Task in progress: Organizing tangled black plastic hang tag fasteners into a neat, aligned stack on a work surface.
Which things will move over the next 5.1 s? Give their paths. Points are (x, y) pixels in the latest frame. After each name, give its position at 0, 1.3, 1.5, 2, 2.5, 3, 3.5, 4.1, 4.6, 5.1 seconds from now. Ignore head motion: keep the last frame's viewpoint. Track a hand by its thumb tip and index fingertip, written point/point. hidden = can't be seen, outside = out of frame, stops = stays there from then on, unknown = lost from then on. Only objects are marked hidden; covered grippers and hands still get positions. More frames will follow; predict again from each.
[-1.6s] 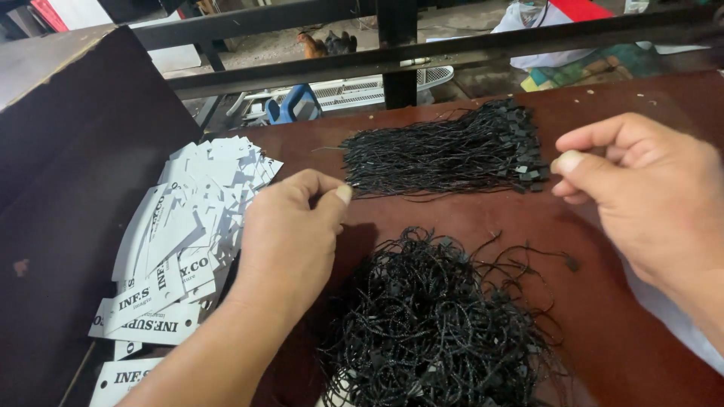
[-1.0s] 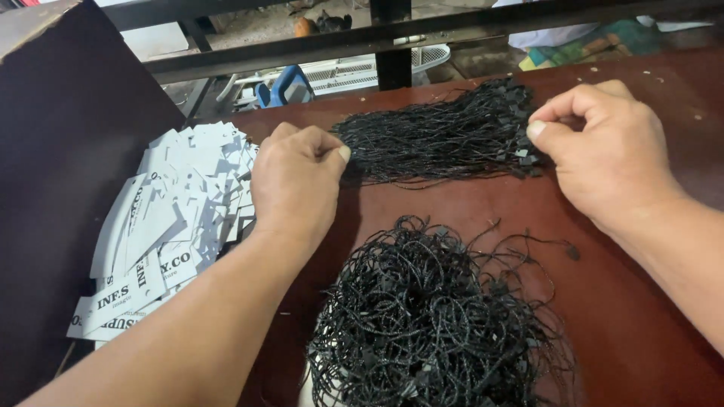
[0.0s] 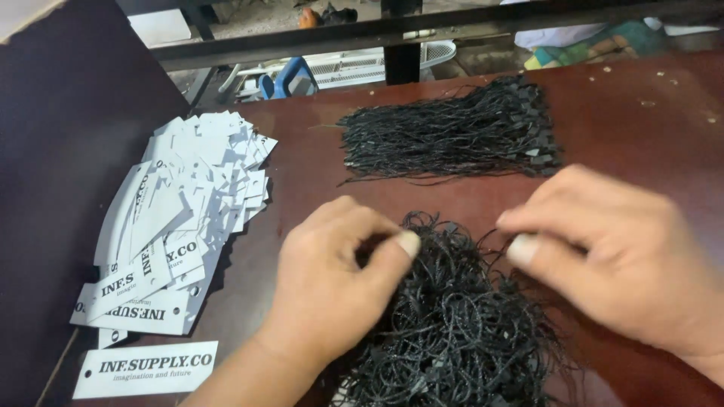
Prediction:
left hand: (403, 232)/(395, 232) (392, 230)/(396, 231) (400, 236)/(400, 245) (426, 217)/(444, 215) (438, 212)/(415, 207) (437, 216)/(435, 209) (431, 196)/(445, 189) (442, 194)/(439, 210) (426, 192)/(426, 208) (446, 198)/(442, 207)
right hand: (523, 233)/(510, 217) (533, 217)/(523, 216) (519, 237)/(511, 229) (523, 193)/(508, 174) (439, 210)/(445, 222) (457, 220)/(465, 239) (468, 189)/(458, 200) (475, 189)/(466, 198) (455, 231)/(435, 210) (471, 231)/(472, 226)

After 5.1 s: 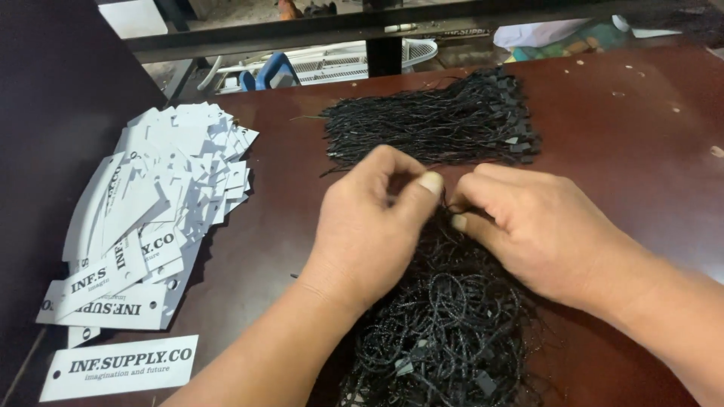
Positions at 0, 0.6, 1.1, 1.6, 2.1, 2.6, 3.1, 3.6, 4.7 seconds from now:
black hang tag fastener: hidden hidden (456, 200) (453, 199) (466, 178) (468, 173) (476, 179) (448, 169) (426, 122)
tangled pile of black fasteners: (437, 308) (434, 306) (424, 315) stops
left hand: (428, 182)/(424, 191) (436, 209)/(434, 203) (449, 185)/(450, 189) (462, 177)/(458, 224) (399, 203)/(400, 221) (506, 180)/(481, 155) (397, 219)/(390, 229) (337, 171)/(325, 199) (328, 132)/(331, 140)
right hand: (453, 216)/(455, 211) (476, 222)/(482, 219) (464, 193)/(464, 179) (463, 211)/(465, 199) (517, 139)/(508, 156) (505, 136)/(504, 112) (563, 155)/(558, 148) (564, 166)/(558, 159) (523, 107)/(519, 104)

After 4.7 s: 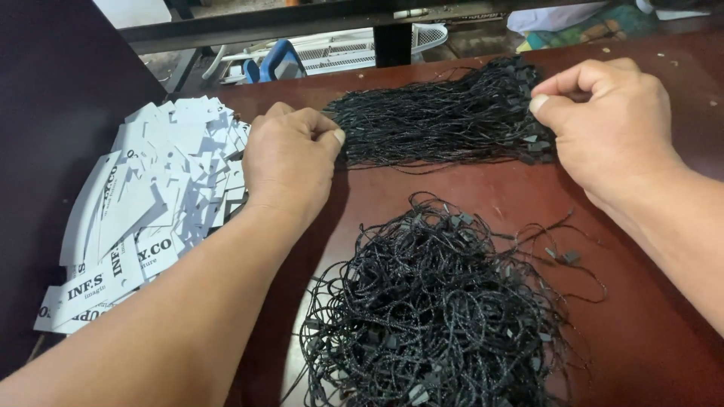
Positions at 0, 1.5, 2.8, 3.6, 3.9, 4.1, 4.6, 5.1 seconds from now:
black hang tag fastener: hidden hidden (551, 243) (545, 214) (564, 171) (582, 199) (452, 152) (442, 116)
left hand: (333, 129)/(336, 137) (328, 196)/(340, 200) (418, 255)/(406, 246) (539, 247)/(526, 285) (532, 224)/(536, 237) (558, 259)/(542, 287) (325, 157)/(330, 176) (331, 122)/(320, 142)
right hand: (543, 101)/(539, 97) (560, 258)/(557, 252) (586, 243)/(567, 242) (580, 153)/(580, 157) (630, 115)/(632, 125) (659, 118)/(666, 126) (572, 139)/(581, 126) (551, 107)/(562, 110)

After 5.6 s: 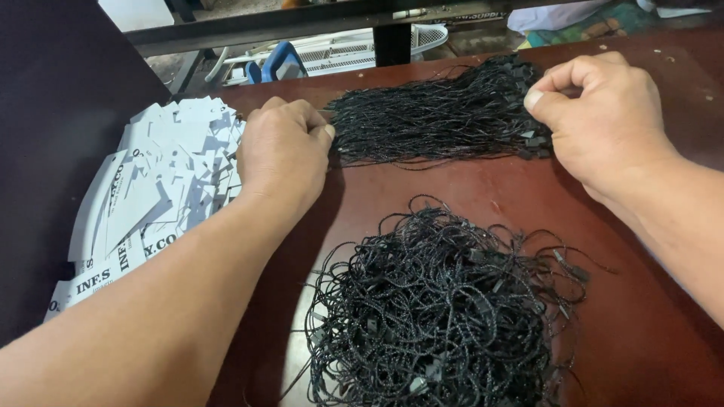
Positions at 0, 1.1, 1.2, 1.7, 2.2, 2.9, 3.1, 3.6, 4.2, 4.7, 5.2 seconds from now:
black hang tag fastener: hidden hidden hidden hidden hidden (444, 188) (453, 208) (444, 214) (479, 211) (457, 190) (507, 168)
tangled pile of black fasteners: (434, 310) (434, 310) (434, 310) (434, 310) (434, 310) (459, 313) (457, 315) (453, 316) (448, 320) (449, 313) (449, 313)
left hand: (326, 128)/(326, 140) (385, 228)/(375, 241) (369, 216)/(370, 224) (295, 300)/(306, 295) (321, 315)/(332, 311) (444, 164)/(439, 163) (446, 195)/(449, 184) (435, 206)/(448, 148) (465, 212)/(466, 222) (491, 211)/(432, 177) (477, 212)/(464, 240)
right hand: (539, 101)/(533, 103) (577, 125)/(570, 122) (577, 123)/(570, 121) (577, 123)/(569, 124) (573, 125)/(566, 127) (508, 165)/(503, 159) (463, 209)/(461, 199) (453, 219)/(454, 214) (501, 179)/(503, 173) (494, 152)/(476, 153) (576, 120)/(565, 117)

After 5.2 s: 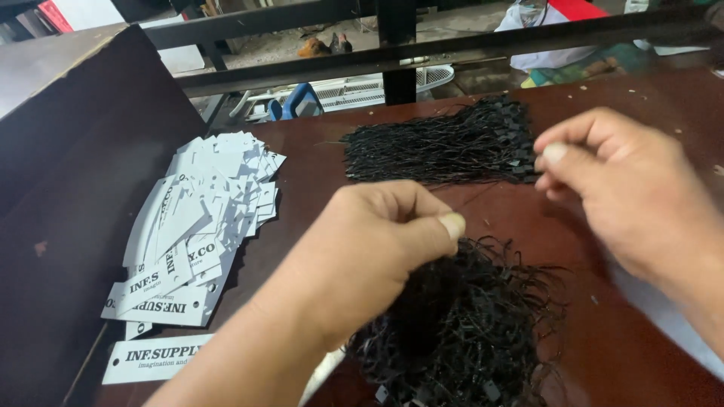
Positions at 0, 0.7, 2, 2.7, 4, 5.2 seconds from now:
black hang tag fastener: (489, 189) (464, 174) (443, 134) hidden hidden hidden
tangled pile of black fasteners: (448, 328) (448, 328) (448, 328) (448, 328) (443, 307) (433, 304)
left hand: (460, 222)/(449, 242) (363, 198)/(368, 213) (353, 148)/(355, 155) (406, 230)/(400, 240) (489, 217)/(464, 175) (462, 271)/(489, 273)
right hand: (550, 151)/(541, 148) (568, 158)/(561, 155) (532, 123)/(529, 124) (521, 253)/(504, 240) (528, 250)/(527, 257) (547, 240)/(527, 239)

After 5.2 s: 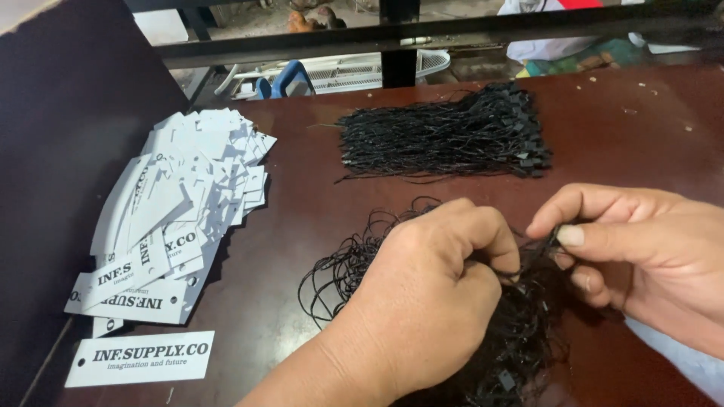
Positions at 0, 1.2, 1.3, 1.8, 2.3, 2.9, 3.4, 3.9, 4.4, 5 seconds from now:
black hang tag fastener: (537, 248) (545, 234) (544, 227) (528, 151) (445, 155) (443, 129) hidden hidden hidden hidden
tangled pile of black fasteners: (432, 303) (441, 306) (442, 307) (451, 301) stops
left hand: (474, 275)/(505, 279) (511, 280)/(475, 305) (529, 279)/(481, 301) (483, 180)/(480, 205) (341, 158)/(349, 175) (343, 138)/(347, 144) (333, 139)/(341, 134) (379, 201)/(379, 209) (396, 217)/(387, 219) (387, 201)/(378, 217)
right hand: (556, 240)/(534, 238) (575, 203)/(572, 212) (564, 213)/(558, 201) (574, 127)/(581, 119) (553, 161)/(545, 155) (545, 117)/(542, 124) (567, 115)/(555, 107) (512, 230)/(498, 214) (508, 249)/(490, 229) (535, 217)/(533, 225)

